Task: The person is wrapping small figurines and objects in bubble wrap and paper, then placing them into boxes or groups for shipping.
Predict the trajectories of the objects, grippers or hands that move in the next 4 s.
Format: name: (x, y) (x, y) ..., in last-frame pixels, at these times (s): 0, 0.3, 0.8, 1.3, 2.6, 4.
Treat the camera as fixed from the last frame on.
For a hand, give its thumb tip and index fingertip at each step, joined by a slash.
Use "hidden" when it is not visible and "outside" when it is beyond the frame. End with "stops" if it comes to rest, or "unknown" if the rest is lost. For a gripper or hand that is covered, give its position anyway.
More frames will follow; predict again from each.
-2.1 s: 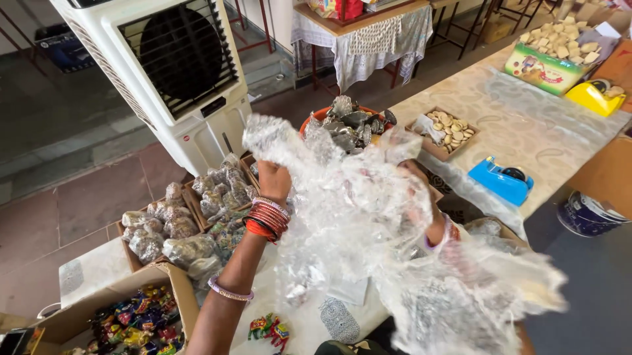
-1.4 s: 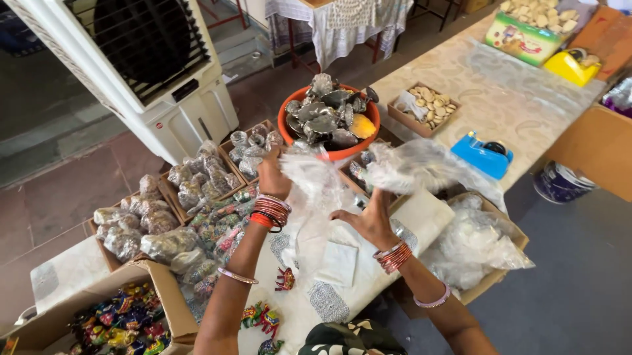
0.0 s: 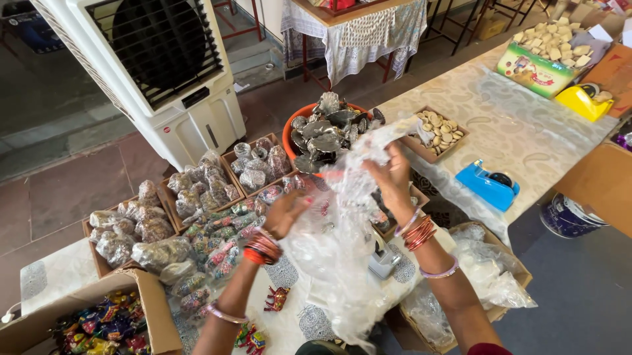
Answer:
clear bubble wrap sheet: (336, 237) (338, 239) (341, 223) (373, 214) (329, 224) (263, 245)
thin translucent plastic sheet: (375, 148) (360, 154) (378, 243) (417, 238) hidden hidden
left hand: (310, 200)/(307, 194) (331, 209)/(325, 215) (335, 208)/(340, 202) (358, 225)/(361, 210) (327, 229)/(306, 219) (268, 258)/(239, 244)
right hand: (362, 160)/(372, 141) (337, 182)/(347, 153) (348, 271)/(373, 241) (416, 252)/(420, 243) (328, 268)/(340, 224) (271, 247)/(273, 223)

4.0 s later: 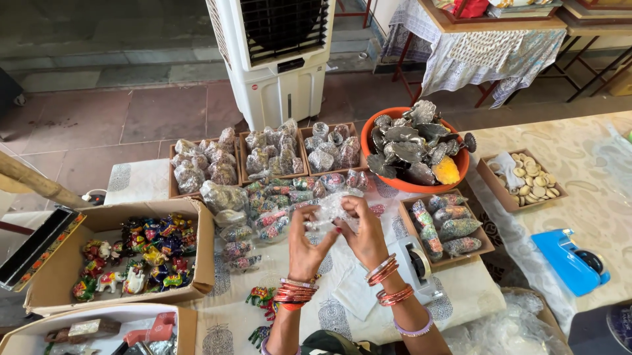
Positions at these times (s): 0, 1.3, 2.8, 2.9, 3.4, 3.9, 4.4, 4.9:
clear bubble wrap sheet: (331, 215) (316, 217) (315, 222) (314, 217) (319, 223) (327, 231) (335, 254) (307, 251)
left hand: (332, 228)/(312, 206) (332, 227)/(314, 224) (346, 258)/(324, 228) (345, 251)/(327, 224) (329, 240)/(322, 240) (330, 243)/(324, 243) (343, 247)/(336, 245) (285, 230)/(288, 234)
right hand: (335, 220)/(346, 199) (337, 221)/(334, 214) (358, 207)/(357, 204) (354, 211)/(352, 209) (350, 221)/(348, 218) (359, 229)/(360, 229) (360, 234)/(360, 232) (427, 237)/(427, 237)

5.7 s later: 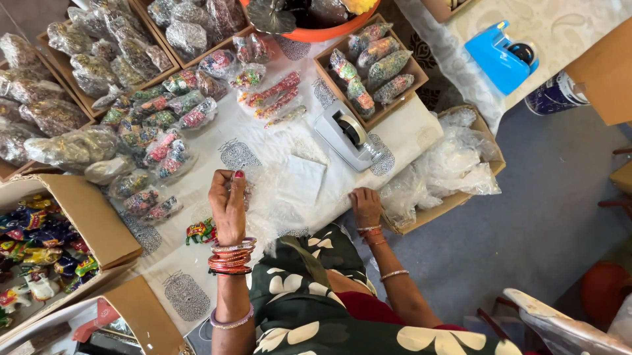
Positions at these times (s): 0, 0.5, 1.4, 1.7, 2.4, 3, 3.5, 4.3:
clear bubble wrap sheet: (272, 207) (276, 219) (261, 221) (263, 210) (272, 215) (276, 232) (282, 250) (303, 239)
left hand: (240, 174)/(239, 183) (252, 178)/(254, 181) (244, 190)/(228, 173) (239, 185)/(238, 175) (231, 189)/(231, 186) (214, 179)/(221, 179) (231, 180)/(231, 178) (252, 183)/(257, 174)
right hand: (350, 194)/(354, 193) (357, 183)/(362, 177) (268, 165)/(266, 153) (250, 182)/(252, 161) (267, 147)/(269, 147) (271, 166)/(280, 134) (265, 218)/(258, 218) (270, 174)/(263, 154)

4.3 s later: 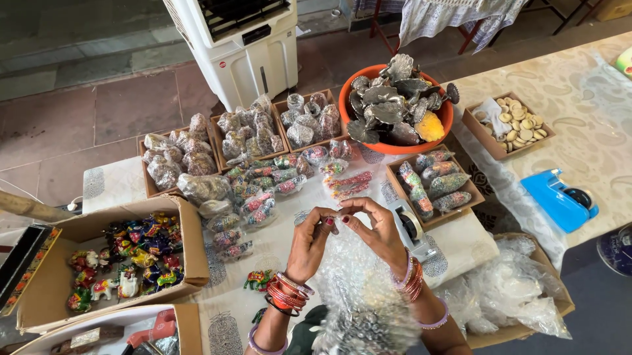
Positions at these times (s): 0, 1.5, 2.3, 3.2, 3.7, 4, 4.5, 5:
clear bubble wrap sheet: (357, 281) (333, 269) (345, 237) (331, 242) (327, 244) (332, 260) (332, 240) (332, 257)
left hand: (331, 221)/(336, 216) (320, 231)/(315, 229) (324, 234)/(323, 231) (318, 236)/(306, 230) (326, 228)/(325, 228) (330, 231)/(325, 230) (337, 241)/(331, 237) (315, 226)/(322, 224)
right hand: (344, 220)/(343, 205) (407, 288)/(411, 291) (409, 239)/(410, 232) (339, 232)/(344, 209) (340, 235)/(342, 218) (345, 230)/(343, 222) (351, 225)/(353, 222) (357, 234)/(359, 232)

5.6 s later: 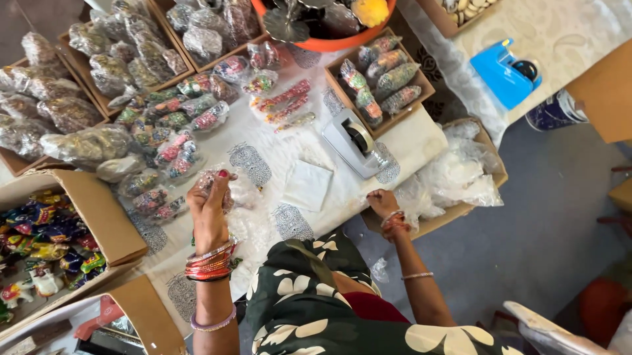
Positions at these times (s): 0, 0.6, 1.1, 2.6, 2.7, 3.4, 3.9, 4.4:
clear bubble wrap sheet: (242, 217) (253, 219) (238, 194) (251, 179) (250, 169) (254, 192) (262, 200) (264, 198)
left hand: (222, 178)/(228, 184) (244, 180)/(253, 183) (221, 179)/(232, 177) (207, 195)/(187, 175) (207, 184)/(202, 189) (220, 212)/(222, 204) (226, 219)/(224, 225) (229, 213)/(227, 205)
right hand: (366, 198)/(367, 196) (351, 192)/(356, 177) (291, 208)/(284, 198) (289, 128)/(289, 121) (290, 127)/(292, 121) (296, 158)/(293, 157) (295, 165)/(295, 166) (304, 179)/(303, 180)

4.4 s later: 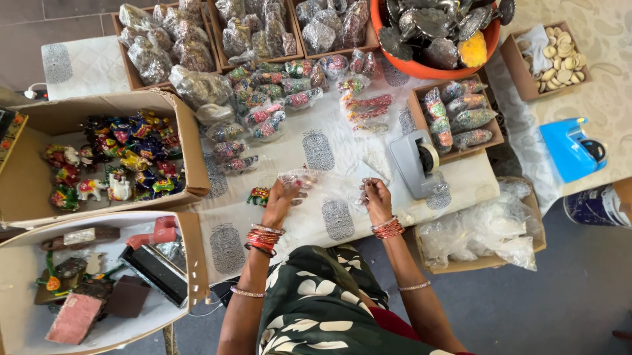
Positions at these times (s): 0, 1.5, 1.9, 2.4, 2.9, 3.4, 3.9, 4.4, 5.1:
clear bubble wrap sheet: (328, 184) (317, 188) (323, 196) (317, 197) (311, 197) (305, 194) (303, 191) (289, 182) (289, 182)
left hand: (296, 186)/(295, 178) (291, 172)/(286, 164) (304, 176)/(304, 169) (290, 177)/(287, 173) (282, 172)/(277, 169) (279, 172)/(275, 169) (141, 209)/(136, 206) (130, 243)/(97, 235) (135, 241)/(118, 232)
right hand: (367, 181)/(365, 182) (361, 198)/(363, 191) (356, 193)/(353, 183) (352, 196)/(350, 185) (343, 196)/(343, 192) (339, 194)/(337, 193) (339, 199)/(337, 197) (303, 191)/(298, 165) (318, 189)/(315, 179)

